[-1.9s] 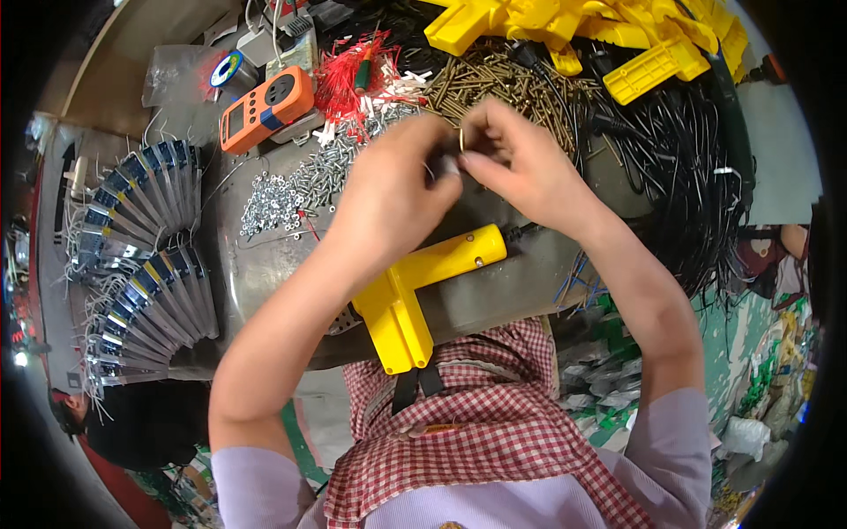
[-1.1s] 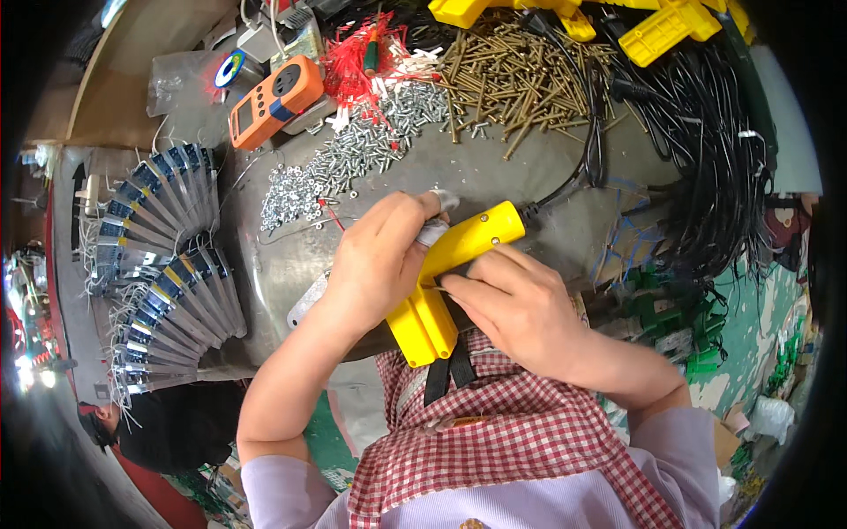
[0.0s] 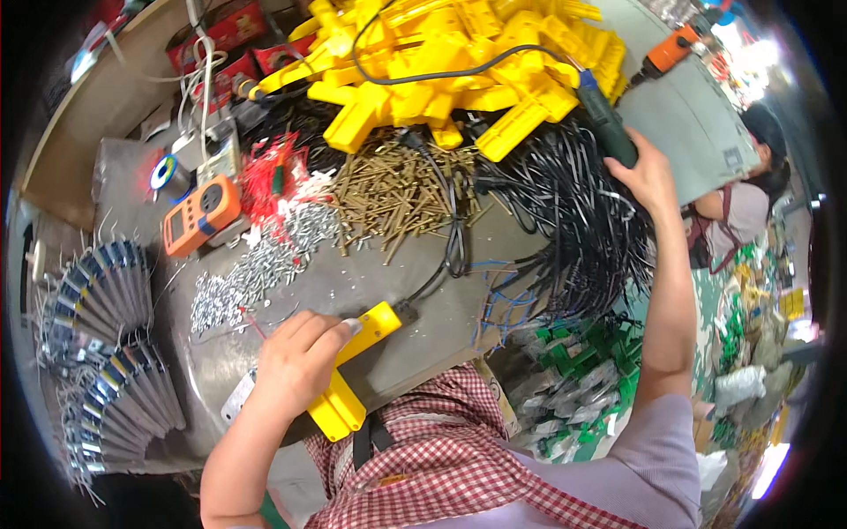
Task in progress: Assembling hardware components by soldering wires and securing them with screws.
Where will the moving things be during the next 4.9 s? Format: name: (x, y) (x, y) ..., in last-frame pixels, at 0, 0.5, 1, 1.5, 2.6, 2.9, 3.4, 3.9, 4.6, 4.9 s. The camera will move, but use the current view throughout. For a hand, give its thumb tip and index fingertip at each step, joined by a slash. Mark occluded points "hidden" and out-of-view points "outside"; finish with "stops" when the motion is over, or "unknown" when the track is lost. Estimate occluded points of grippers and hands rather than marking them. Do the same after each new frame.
yellow pipe welder with metal plate and cord: (324, 377) (317, 369) (324, 373) (320, 381) (333, 377) (326, 377) (326, 376) (329, 338) (330, 321) (335, 328)
dark green electric screwdriver: (607, 122) (560, 221) (518, 241) (451, 240) (331, 333) (255, 346) (313, 374) (331, 395) (296, 478) (270, 469)
left hand: (331, 348)/(347, 327) (322, 314)/(323, 298) (348, 335)/(345, 318) (355, 348)/(333, 325) (385, 367)/(371, 334) (375, 358)/(372, 345) (389, 362)/(372, 329) (391, 330)/(382, 306) (384, 303)/(364, 276) (351, 358)/(318, 294)
right hand: (611, 157)/(625, 126) (561, 233)/(530, 138) (536, 241)/(509, 123) (449, 255)/(460, 119) (375, 403)/(364, 241) (355, 398)/(310, 311) (384, 417)/(360, 295) (382, 406)/(370, 263) (378, 475)/(337, 365) (375, 483)/(304, 385)

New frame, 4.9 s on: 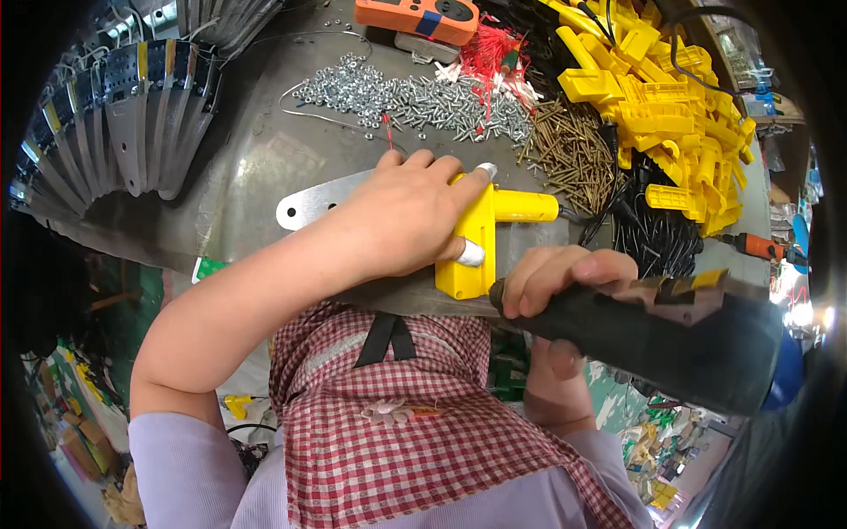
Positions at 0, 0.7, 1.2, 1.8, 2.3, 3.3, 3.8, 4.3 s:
yellow pipe welder with metal plate and cord: (470, 216) (466, 217) (462, 208) (462, 256) (462, 258) (470, 251) (473, 253) (466, 255)
dark green electric screwdriver: (655, 333) (619, 353) (612, 381) (657, 192) (666, 240) (600, 271) (591, 262) (574, 289)
left hand: (460, 253)/(477, 175) (425, 248)/(480, 206) (418, 251)/(476, 203) (428, 283)/(470, 263) (422, 280)/(473, 258) (407, 286)/(415, 196) (419, 285)/(433, 193) (394, 299)/(429, 217)
right hand: (552, 398)/(586, 260) (519, 411)/(583, 262) (506, 404)/(602, 261) (567, 256)/(592, 136) (647, 254)/(637, 145) (652, 267)/(640, 242) (640, 259)/(627, 233) (647, 274)/(626, 233)

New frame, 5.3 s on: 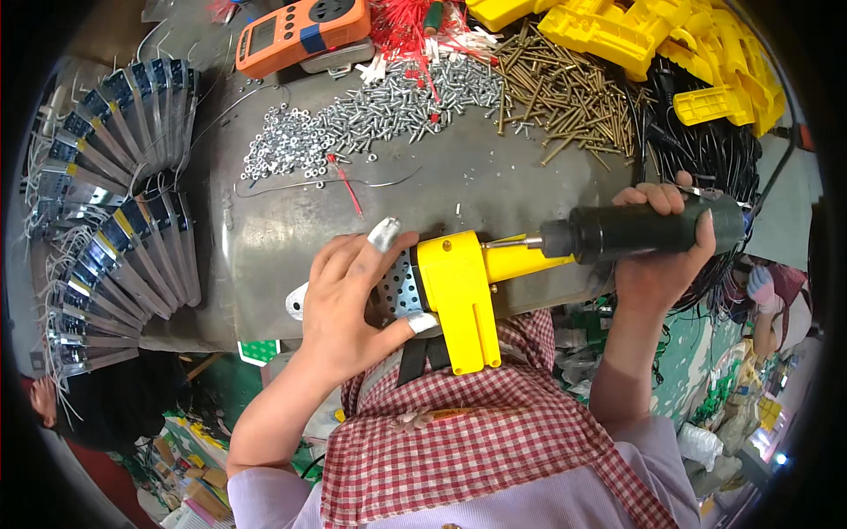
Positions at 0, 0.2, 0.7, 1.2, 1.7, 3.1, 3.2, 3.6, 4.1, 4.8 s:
yellow pipe welder with metal plate and cord: (454, 271) (450, 275) (447, 273) (447, 273) (446, 272) (450, 266) (458, 263) (453, 259) (451, 262) (441, 260)
dark green electric screwdriver: (642, 229) (631, 214) (625, 213) (623, 215) (623, 214) (640, 252) (637, 250) (632, 246) (623, 246) (622, 258)
left hand: (421, 317)/(397, 224) (417, 319)/(402, 233) (306, 203)/(304, 182) (364, 274)/(356, 264) (387, 278)/(378, 271) (412, 307)/(390, 229) (421, 304)/(405, 227) (410, 300)/(402, 218) (323, 183)/(327, 165) (378, 303)/(375, 299)
right hand: (709, 217)/(687, 175) (694, 194)/(666, 154) (689, 195)/(663, 156) (688, 196)/(662, 157) (688, 195)/(661, 161) (704, 243)/(681, 197) (701, 240)/(677, 201) (695, 237)/(674, 194) (687, 232)/(661, 182) (688, 247)/(667, 203)

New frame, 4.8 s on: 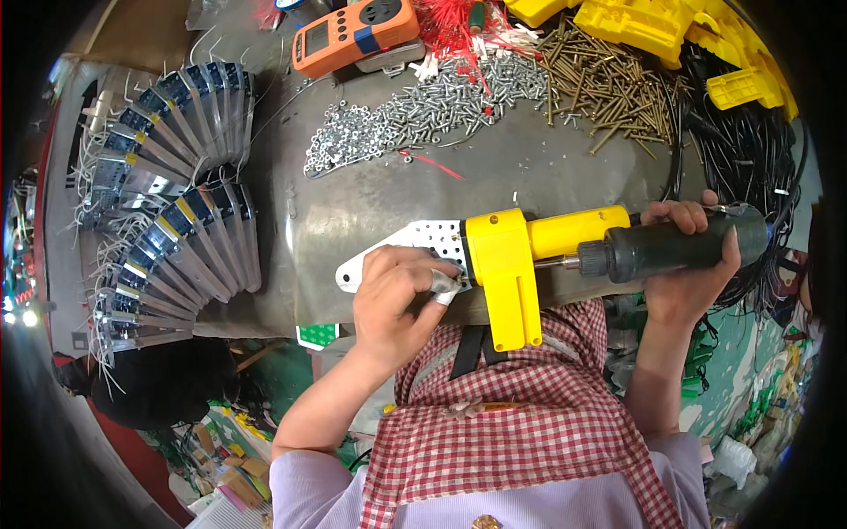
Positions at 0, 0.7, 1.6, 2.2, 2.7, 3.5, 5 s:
yellow pipe welder with metal plate and cord: (500, 247) (497, 253) (443, 247) (314, 202) (364, 132) (298, 176) (224, 319)
left hand: (439, 289)/(437, 283) (446, 297)/(449, 281) (371, 285)/(348, 274) (279, 258)/(266, 241) (336, 348)/(325, 337) (355, 335)/(353, 326) (225, 299)/(173, 266)
right hand: (731, 234)/(710, 190) (728, 229)/(702, 189) (695, 114)/(675, 86) (484, 95)/(484, 82) outside (352, 330)/(337, 325) outside

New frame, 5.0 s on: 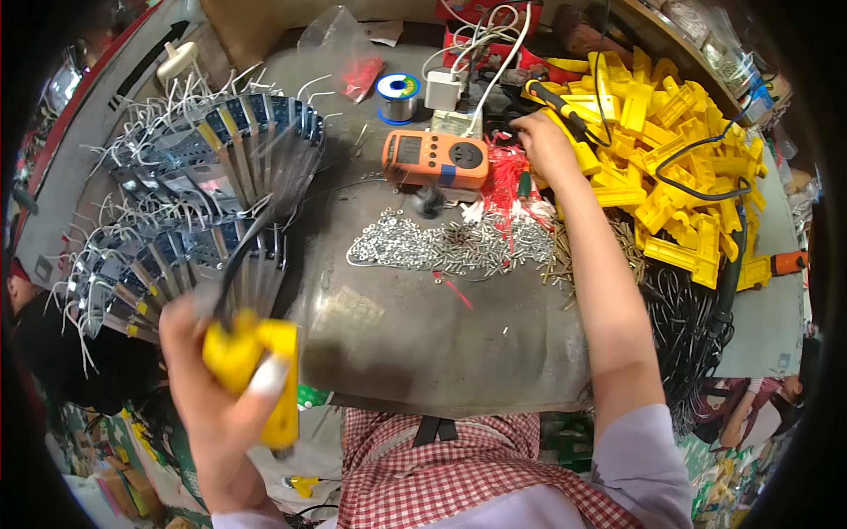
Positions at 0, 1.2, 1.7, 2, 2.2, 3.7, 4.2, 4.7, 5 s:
perforated metal heating plate with white wires: hidden (400, 366) (402, 362) (407, 370) (407, 365) (455, 374) stops
black plastic ring spacer: hidden (503, 342) (511, 359) (480, 360) (474, 367) hidden (499, 363) stops
yellow plastic housing half: hidden (571, 205) (571, 205) (571, 205) (571, 205) (512, 265) (385, 290) (443, 305) (459, 322)
left hand: (262, 352)/(209, 296) (350, 405)/(358, 378) (463, 372)/(482, 342) (456, 386)/(466, 326) (459, 379)/(469, 324) (485, 344)/(504, 311) (392, 313)/(369, 276) (429, 322)/(425, 282) (461, 350)/(443, 305)
right hand: (521, 132)/(515, 123) (506, 373)/(507, 335) (509, 388)/(525, 326) (469, 382)/(488, 304) (548, 295)/(551, 274) (539, 338)/(538, 304) (547, 264)/(544, 249) (533, 309)/(528, 293) (532, 307)/(522, 297)

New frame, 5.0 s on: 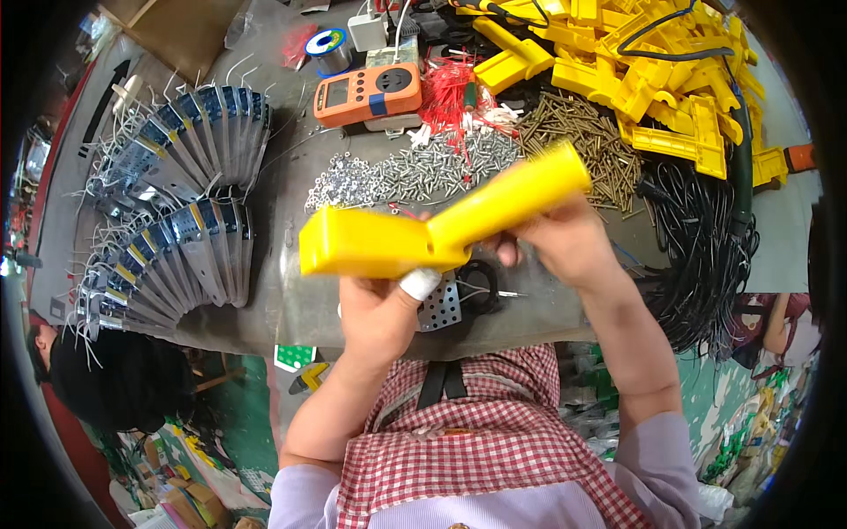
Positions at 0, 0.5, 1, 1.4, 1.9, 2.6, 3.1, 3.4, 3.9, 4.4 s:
dark green electric screwdriver: (742, 172) (742, 172) (742, 172) (742, 172) (742, 172) (742, 172) (779, 180) (701, 263) (646, 275) (643, 277)
perforated metal heating plate with white wires: (423, 304) (423, 304) (423, 304) (423, 304) (384, 304) (421, 303) (422, 306) (416, 309) (406, 314) (405, 313)
black plastic ring spacer: (476, 286) (476, 286) (476, 286) (463, 291) (445, 298) hidden hidden hidden hidden hidden
yellow plastic housing half: (423, 242) (423, 229) (443, 248) (502, 246) (505, 273) (507, 283) (497, 292) (506, 299) (488, 304) (488, 304)
long brass screw: hidden hidden hidden (462, 292) (476, 309) hidden hidden hidden hidden hidden
long brass screw: hidden (516, 230) (485, 221) (479, 250) (473, 272) hidden hidden hidden (521, 302) (522, 304)
left hand: (421, 269)/(397, 223) (435, 257)/(402, 214) (464, 254)/(425, 240) (518, 317)/(481, 214) (465, 318)/(458, 258) (482, 333)/(480, 270) (473, 336)/(471, 272) (477, 346)/(478, 280) (457, 348)/(466, 283) (464, 347)/(464, 282)
right hand: (494, 212)/(483, 204) (493, 229)/(485, 201) (506, 209)/(501, 173) (575, 252)/(549, 215) (544, 298)/(530, 255) (564, 310)/(557, 266) (761, 181)/(758, 170) (723, 285)/(707, 193) (691, 266)/(673, 233) (687, 274)/(673, 241)

